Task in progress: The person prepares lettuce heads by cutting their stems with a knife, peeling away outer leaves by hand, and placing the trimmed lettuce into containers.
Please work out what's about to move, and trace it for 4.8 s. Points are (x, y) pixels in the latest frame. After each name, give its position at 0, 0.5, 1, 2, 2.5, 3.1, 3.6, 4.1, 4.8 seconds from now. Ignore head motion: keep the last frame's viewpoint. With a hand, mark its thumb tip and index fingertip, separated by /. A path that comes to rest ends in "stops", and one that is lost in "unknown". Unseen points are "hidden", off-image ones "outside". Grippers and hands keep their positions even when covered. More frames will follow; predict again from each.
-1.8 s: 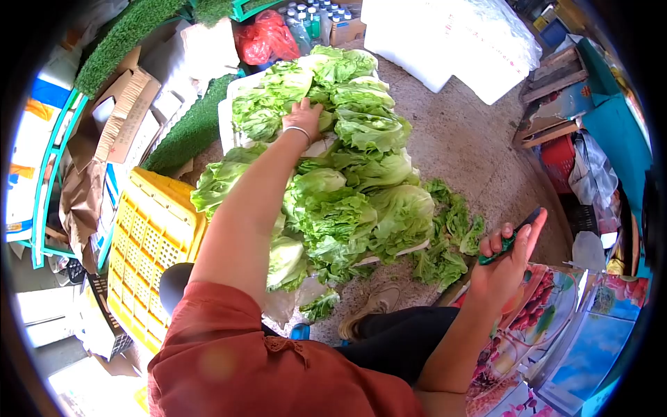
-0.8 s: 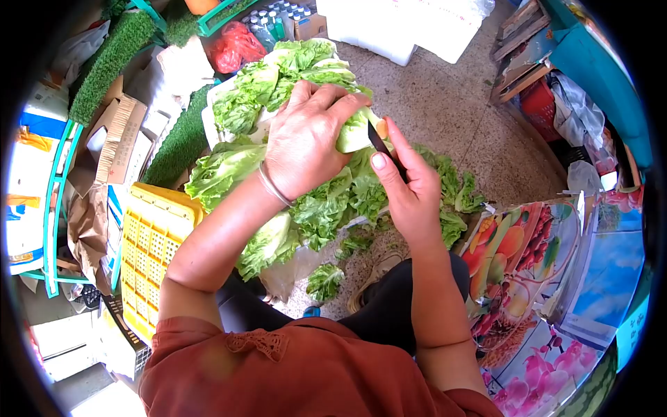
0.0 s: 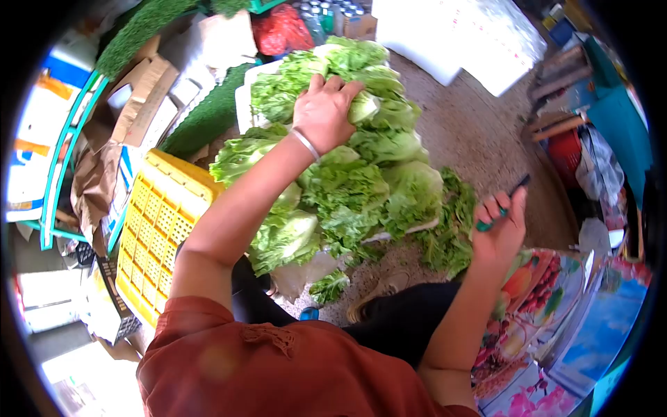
green-handled knife: (503, 203) (504, 199) (496, 197) (462, 184) (478, 192) (514, 225) (511, 214) (499, 213) (483, 219)
lettuce head: (346, 106) (317, 129) stops
lettuce head: (269, 99) (274, 90) (284, 101) (410, 144) (445, 162) (453, 177) (467, 197) (482, 179) (449, 176)
left hand: (348, 119)/(359, 88) (295, 102)/(265, 79) (273, 82)/(266, 90) (373, 117)/(377, 97) (406, 151)/(397, 104) (420, 124)/(423, 120) (446, 180)/(445, 151) (480, 213)/(484, 169) (457, 234)/(436, 133)
right hand: (522, 193)/(516, 179) (525, 190)/(506, 172) (513, 189)/(495, 169) (463, 200)/(466, 165) (478, 201)/(482, 171) (538, 211)/(524, 190) (499, 216)/(504, 204) (492, 210)/(499, 186) (479, 202)/(478, 192)

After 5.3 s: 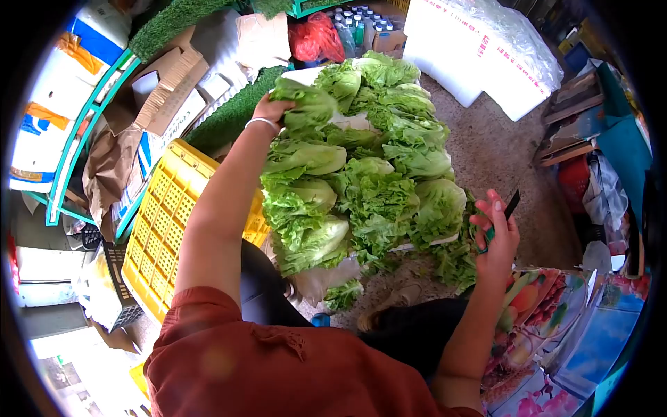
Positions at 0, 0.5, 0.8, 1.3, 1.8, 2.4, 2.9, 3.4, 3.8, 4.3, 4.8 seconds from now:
green-handled knife: (499, 221) (496, 207) (502, 201) (484, 209) (502, 196) (529, 231) (543, 249) (537, 237) (540, 237) (528, 220) (508, 197)
lettuce head: (304, 104) (295, 121) stops
lettuce head: (340, 83) (340, 83) (340, 79) (396, 100) (468, 167) (469, 166) (352, 123) hidden hidden hidden hidden
lettuce head: (404, 104) (404, 104) (404, 104) (404, 104) (404, 104) (404, 104) (404, 104) (412, 107) (408, 105) (468, 134) (471, 174)
loose lettuce leaf: hidden hidden hidden hidden hidden (538, 173) (557, 214) (547, 200) (543, 204) hidden hidden
left hand: (293, 97)/(282, 91) (302, 85)/(288, 69) (359, 93)/(328, 75) (407, 117)/(399, 85) (471, 195)/(488, 157) (469, 190)/(477, 149) (365, 136)/(351, 115) (424, 111)/(422, 90) (411, 118)/(409, 90) (479, 156)/(500, 125) (481, 197)/(505, 171)
right hand: (498, 202)/(491, 194) (492, 191)/(483, 183) (497, 191)/(488, 184) (492, 193)/(486, 179) (501, 199)/(512, 179) (542, 214)/(545, 203) (559, 240)/(563, 233) (552, 228)/(544, 220) (552, 228)/(558, 222) (519, 201)/(524, 182) (508, 207)/(514, 186)

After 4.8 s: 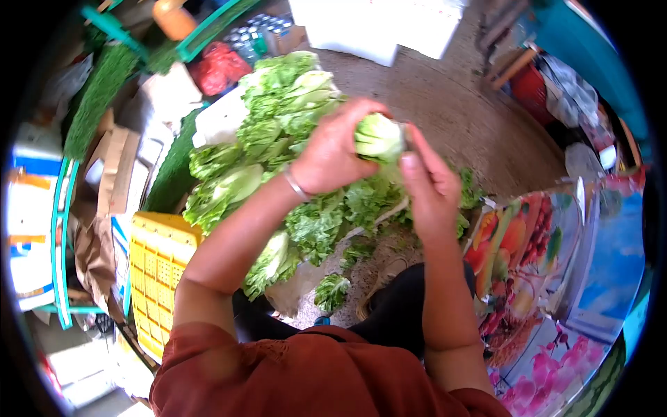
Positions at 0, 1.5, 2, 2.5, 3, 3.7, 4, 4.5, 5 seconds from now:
green-handled knife: (405, 146) (438, 157) (423, 160) (400, 148) (410, 152) (445, 167) (426, 157) stops
lettuce head: (371, 138) (248, 143) (248, 143) (248, 143) (248, 143) hidden hidden hidden hidden
lettuce head: (311, 101) (319, 97) (308, 83) (370, 118) (370, 136) (269, 159) hidden hidden hidden
left hand: (378, 160)/(387, 120) (328, 109)/(321, 90) (317, 96)/(299, 81) (377, 133)/(379, 102) (364, 149)/(376, 117) (285, 152)/(287, 125) (323, 98)/(304, 81) (324, 91)/(305, 85) (307, 88)/(293, 72)
right hand: (406, 158)/(412, 129) (451, 144)/(428, 138) (432, 144)/(413, 140) (395, 154)/(410, 122) (412, 154)/(407, 134) (458, 145)/(443, 138) (435, 139)/(423, 133) (428, 135)/(416, 134) (429, 140)/(413, 138)

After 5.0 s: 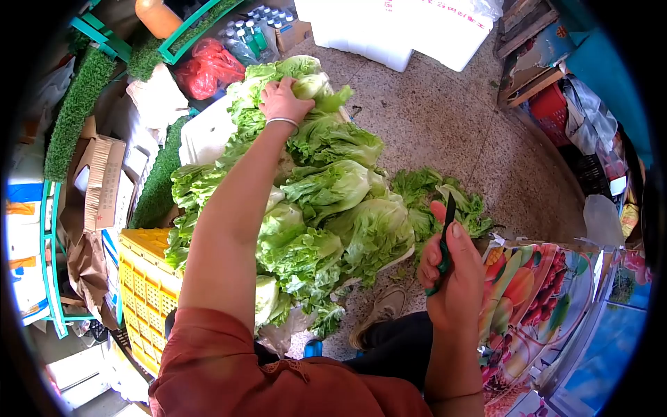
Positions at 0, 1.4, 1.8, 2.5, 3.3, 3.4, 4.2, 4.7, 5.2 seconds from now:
green-handled knife: (444, 241) (457, 243) (448, 242) (471, 222) (464, 275) (461, 289) (520, 274) (485, 257) (455, 232)
lettuce head: (304, 90) (307, 109) (317, 128) (308, 127) stops
lettuce head: (292, 67) (292, 67) (292, 67) (291, 78) (384, 236) (380, 244) (416, 265) (313, 159) (308, 154)
left hand: (306, 104)/(289, 83) (301, 131)/(292, 96) (329, 149)/(313, 121) (293, 96)/(277, 74) (344, 261)/(344, 226) (340, 274)/(339, 237) (385, 292)/(388, 263) (311, 190)/(298, 153) (263, 131)/(247, 109)
right hand: (459, 225)/(437, 209) (471, 222)/(462, 197) (459, 224)/(447, 202) (485, 209)/(477, 192) (461, 301)/(488, 235) (456, 315)/(488, 247) (545, 261)/(537, 230) (510, 242)/(487, 215) (475, 219)/(450, 194)

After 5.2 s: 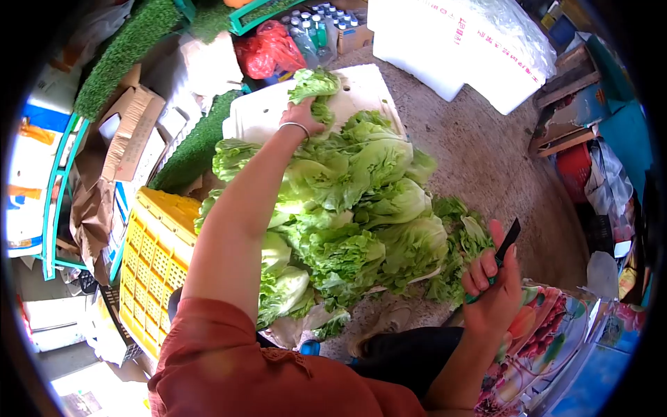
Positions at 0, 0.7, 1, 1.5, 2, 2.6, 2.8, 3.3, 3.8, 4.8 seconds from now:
green-handled knife: (497, 257) (479, 244) (493, 256) (498, 247) (504, 259) (529, 263) (527, 259) (518, 254) (501, 242) (508, 268)
small lettuce head: (316, 108) (444, 195) (464, 220) (470, 222) (466, 220) (363, 89) (379, 113) stops
small lettuce head: (314, 83) (314, 83) (314, 83) (314, 83) (314, 83) (314, 83) (314, 83) (319, 88) (471, 182) (490, 250)
left hand: (323, 126)/(311, 100) (435, 220)/(443, 185) (454, 243)/(468, 211) (454, 242)/(463, 209) (450, 236)/(467, 205) (369, 99)/(355, 79) (384, 118)/(373, 105) (322, 107)/(310, 81) (458, 215)/(469, 165) (474, 271)/(487, 225)
right hand: (516, 249)/(498, 225) (476, 261)/(489, 224) (490, 265)/(501, 231) (503, 252)/(498, 226) (491, 251)/(490, 251) (520, 250)/(538, 233) (516, 247)/(533, 230) (507, 248)/(520, 229) (500, 258)/(511, 226) (507, 284)/(521, 244)

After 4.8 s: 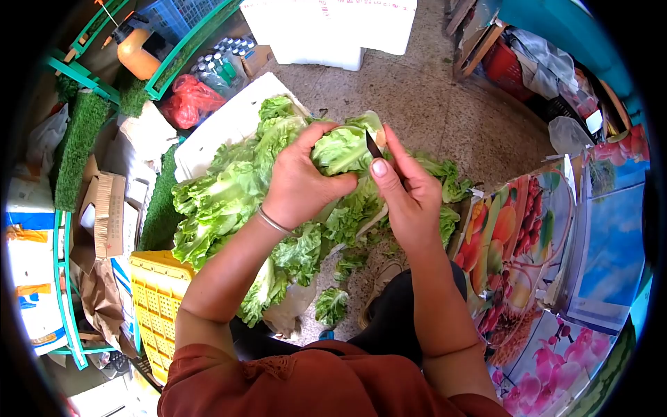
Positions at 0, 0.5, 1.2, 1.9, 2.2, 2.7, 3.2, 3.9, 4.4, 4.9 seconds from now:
green-handled knife: (377, 153) (404, 149) (440, 164) (392, 149) hidden hidden hidden hidden hidden hidden
white foam tray: (279, 182) (279, 182) (279, 182) (279, 182) (283, 172) (288, 172) (288, 192) (299, 201) (310, 194) (285, 178)
small lettuce head: (344, 147) (351, 164) (259, 129) hidden hidden hidden hidden hidden hidden hidden
left hand: (353, 174)/(343, 133) (356, 191)/(354, 154) (285, 117)/(274, 105) (229, 276)/(235, 266) (321, 309)/(324, 298) (291, 283)/(312, 279) (311, 287)/(316, 280) (286, 305)/(285, 295) (289, 323)/(274, 301) (251, 359)/(240, 346)
right hand: (376, 164)/(385, 130) (409, 151)/(408, 131) (448, 142)/(450, 126) (376, 139)/(373, 135) (377, 172)/(382, 176) (376, 190)/(377, 199) (374, 247)/(369, 254) (336, 110)/(336, 117) (379, 137)/(374, 127) (383, 137)/(368, 132)

